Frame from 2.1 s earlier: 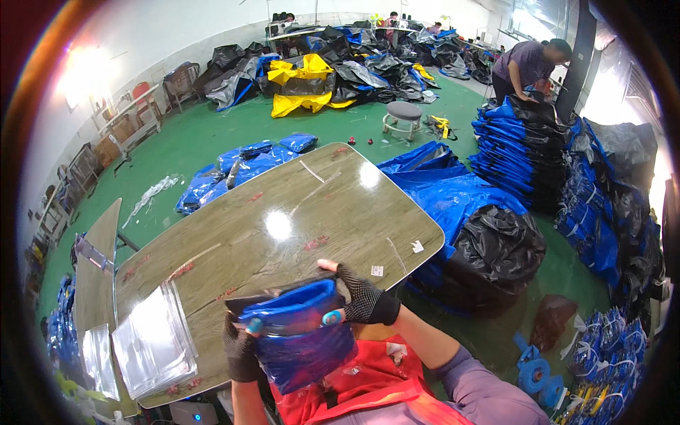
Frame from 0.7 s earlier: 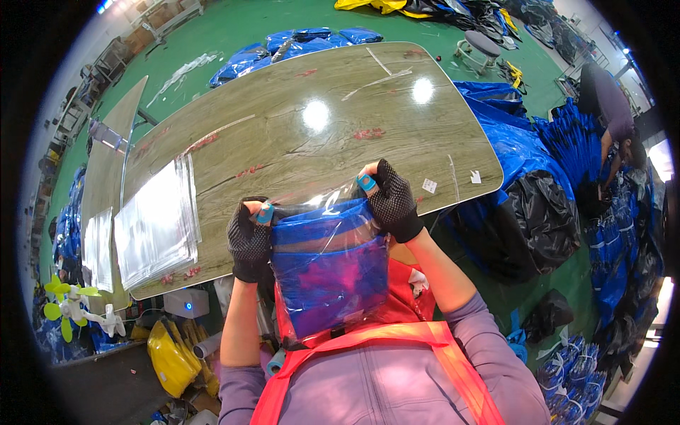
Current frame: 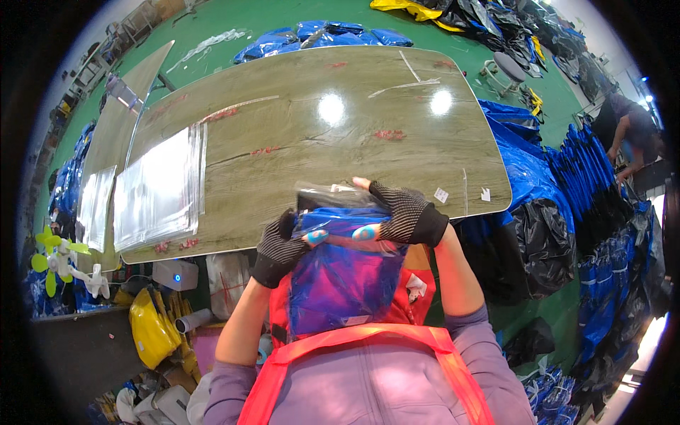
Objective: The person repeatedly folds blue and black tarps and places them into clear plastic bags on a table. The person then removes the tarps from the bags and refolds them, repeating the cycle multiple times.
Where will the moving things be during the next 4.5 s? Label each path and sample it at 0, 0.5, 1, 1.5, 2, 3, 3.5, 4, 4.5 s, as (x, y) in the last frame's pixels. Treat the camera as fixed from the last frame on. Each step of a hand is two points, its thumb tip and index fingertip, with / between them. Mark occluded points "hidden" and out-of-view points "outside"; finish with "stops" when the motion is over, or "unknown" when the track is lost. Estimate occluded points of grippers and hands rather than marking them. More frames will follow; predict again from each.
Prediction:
folded blue and black tarp: (342, 266) (348, 271) (336, 265) (334, 264) (367, 223) (341, 253) stops
clear plastic bag: (342, 261) (348, 267) (335, 250) (333, 235) (370, 204) (340, 229) stops
thin adhesive backing strip: hidden hidden hidden hidden hidden (329, 140) (301, 160) (371, 127) (350, 160)
left hand: (318, 238)/(312, 215) (312, 211)/(314, 210) (279, 193)/(281, 195) (269, 166)/(277, 153) (338, 147)/(302, 91) (268, 164)/(281, 158) (282, 166)/(294, 160) (283, 166)/(294, 164) (267, 157)/(282, 164)
right hand: (364, 235)/(362, 188) (360, 251)/(349, 198) (392, 203)/(386, 200) (374, 156)/(377, 156) (353, 134)/(337, 126) (363, 132)/(366, 100) (298, 156)/(296, 150) (397, 90)/(398, 93) (353, 150)/(342, 112)

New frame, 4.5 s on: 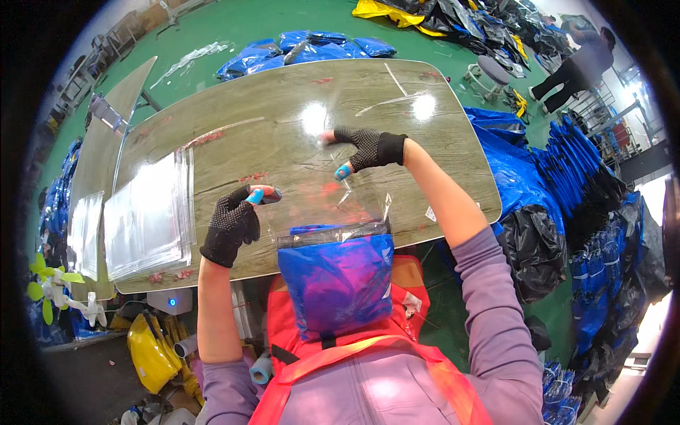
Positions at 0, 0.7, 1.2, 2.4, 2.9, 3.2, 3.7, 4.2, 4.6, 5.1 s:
folded blue and black tarp: (337, 279) (337, 277) (336, 277) (341, 291) (359, 270) (344, 296) (341, 279) (314, 39) hidden hidden
clear plastic bag: (335, 262) (335, 266) (336, 272) (342, 286) (357, 264) (343, 293) (342, 274) (312, 37) hidden hidden
thin adhesive backing strip: (340, 183) (303, 182) (303, 182) (303, 182) (303, 182) (303, 182) (303, 182) hidden hidden hidden
blue and black tarp with straps: (523, 207) (523, 207) (523, 207) (523, 207) (523, 207) (523, 207) (523, 207) (542, 190) (438, 165) (358, 198)
left hand: (257, 190)/(273, 195) (247, 209)/(265, 207) (244, 239)/(262, 235) (343, 261)/(318, 233) (322, 255)/(316, 230) (341, 263)/(317, 237) (310, 268)/(303, 245) (281, 127)/(256, 117) (382, 239)/(387, 219) (230, 165)/(231, 167)
right hand: (343, 175)/(330, 135) (329, 200)/(291, 170) (386, 210)/(383, 202) (355, 238)/(363, 205) (317, 302)/(317, 254) (358, 223)/(366, 222) (432, 234)/(442, 213) (558, 176)/(560, 170) (454, 309)/(450, 301) (481, 193)/(492, 193)

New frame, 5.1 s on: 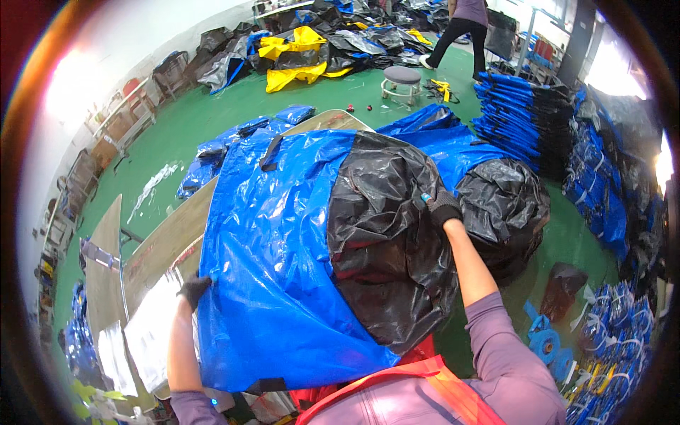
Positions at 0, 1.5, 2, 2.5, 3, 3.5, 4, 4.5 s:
blue and black tarp with straps: (319, 255) (307, 236) (312, 244) (305, 250) (303, 240) (316, 253) (310, 273) (301, 261)
left hand: (210, 271)/(213, 272) (320, 246)/(314, 222) (383, 252)/(371, 214) (375, 258)/(374, 234) (390, 236)/(372, 200) (417, 289)/(415, 258) (235, 414)/(235, 408) (192, 281)/(173, 278)
right hand: (424, 194)/(437, 187) (453, 204)/(451, 203) (438, 214)/(443, 214) (362, 172)/(351, 162) (383, 186)/(389, 180) (351, 189)/(352, 167) (362, 186)/(361, 165) (372, 206)/(362, 176)

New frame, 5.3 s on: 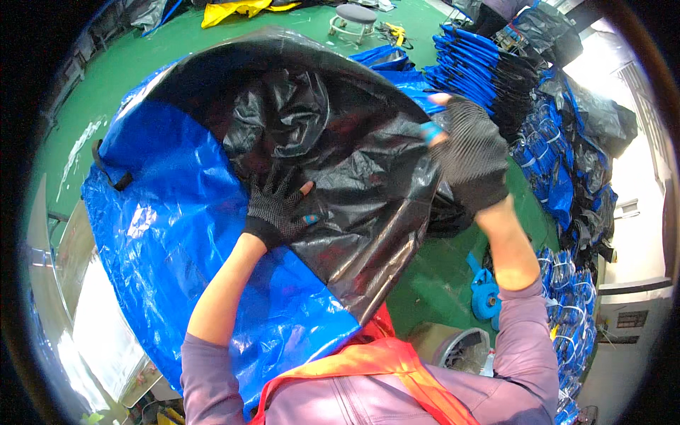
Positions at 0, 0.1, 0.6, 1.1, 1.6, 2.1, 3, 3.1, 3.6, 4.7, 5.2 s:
blue and black tarp with straps: (255, 218) (256, 215) (240, 207) (261, 237) (257, 232) (268, 224) (241, 229) (245, 230) (264, 217) (264, 201) (249, 217)
left hand: (313, 218)/(309, 183) (311, 219)/(308, 184) (243, 177)/(232, 152) (84, 279)/(78, 274) (173, 243)/(157, 229) (330, 221)/(332, 184) (163, 360)/(159, 356) (162, 346)/(154, 342) (181, 293)/(165, 263) (294, 218)/(303, 197) (138, 371)/(142, 340)
right hand: (418, 144)/(421, 129) (383, 202)/(388, 180) (207, 62)/(209, 55) (302, 190)/(281, 183) (308, 150)/(298, 119) (379, 268)/(370, 260) (315, 181)/(331, 173) (323, 180)/(339, 172) (343, 179)/(354, 165) (280, 148)/(288, 137) (287, 141)/(310, 138)

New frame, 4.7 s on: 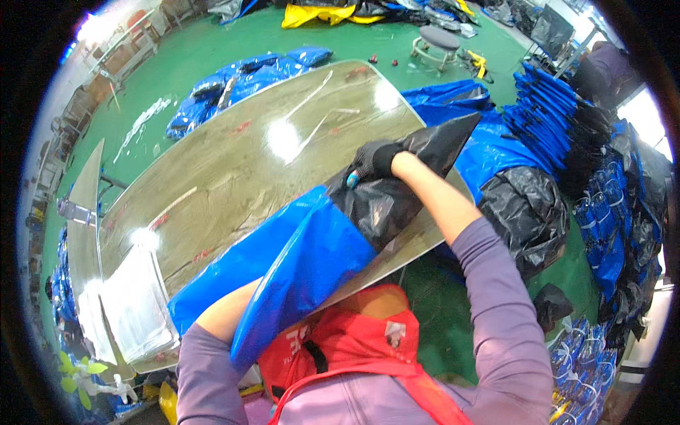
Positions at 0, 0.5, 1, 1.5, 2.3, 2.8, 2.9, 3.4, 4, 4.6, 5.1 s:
blue and black tarp with straps: (324, 234) (306, 249) (314, 248) (321, 241) (328, 237) (291, 259) (287, 265) (287, 265) (278, 268) (340, 234) (339, 234)
left hand: (350, 258)/(363, 239) (160, 352)/(172, 326) (181, 284)/(161, 276) (307, 268)/(299, 232) (397, 242)/(377, 197) (377, 244)/(382, 215) (371, 290)/(376, 260) (311, 274)/(305, 243) (186, 315)/(183, 299) (364, 267)/(370, 225) (355, 248)/(348, 214)
right hand: (349, 183)/(359, 171) (358, 177)/(382, 176) (378, 186)/(398, 185) (357, 229)/(350, 199) (453, 192)/(462, 175) (374, 254)/(378, 213) (350, 269)/(341, 234) (311, 258)/(313, 219) (266, 281)/(257, 250) (319, 296)/(307, 279) (371, 221)/(375, 188)

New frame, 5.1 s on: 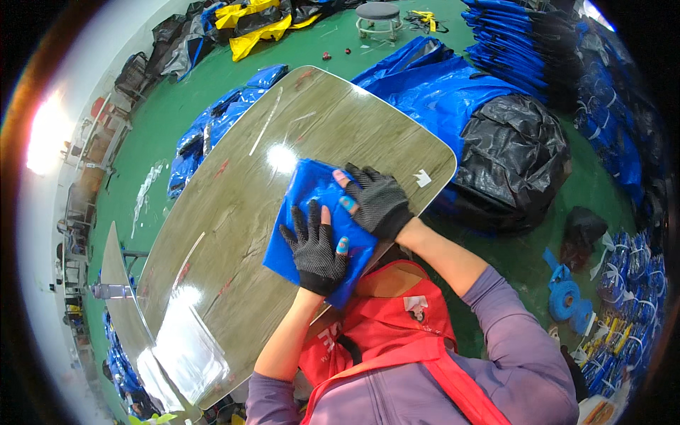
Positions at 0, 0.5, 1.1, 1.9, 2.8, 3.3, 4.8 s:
blue and black tarp with straps: (327, 228) (340, 279) (317, 277) (334, 270) (331, 270) (299, 346) (317, 345)
clear plastic bag: (189, 354) (189, 354) (189, 354) (186, 356) (224, 318) (213, 330) (246, 312)
left hand: (348, 235)/(332, 208) (327, 236)/(325, 209) (316, 321)/(291, 307) (199, 324)/(198, 326) (264, 300)/(258, 300) (258, 330)/(255, 329) (315, 359)/(298, 343)
right hand: (351, 206)/(343, 175) (386, 263)/(364, 250) (356, 274)/(351, 261) (368, 264)/(361, 252) (366, 256)/(357, 241) (324, 296)/(331, 286) (343, 348)/(333, 313)

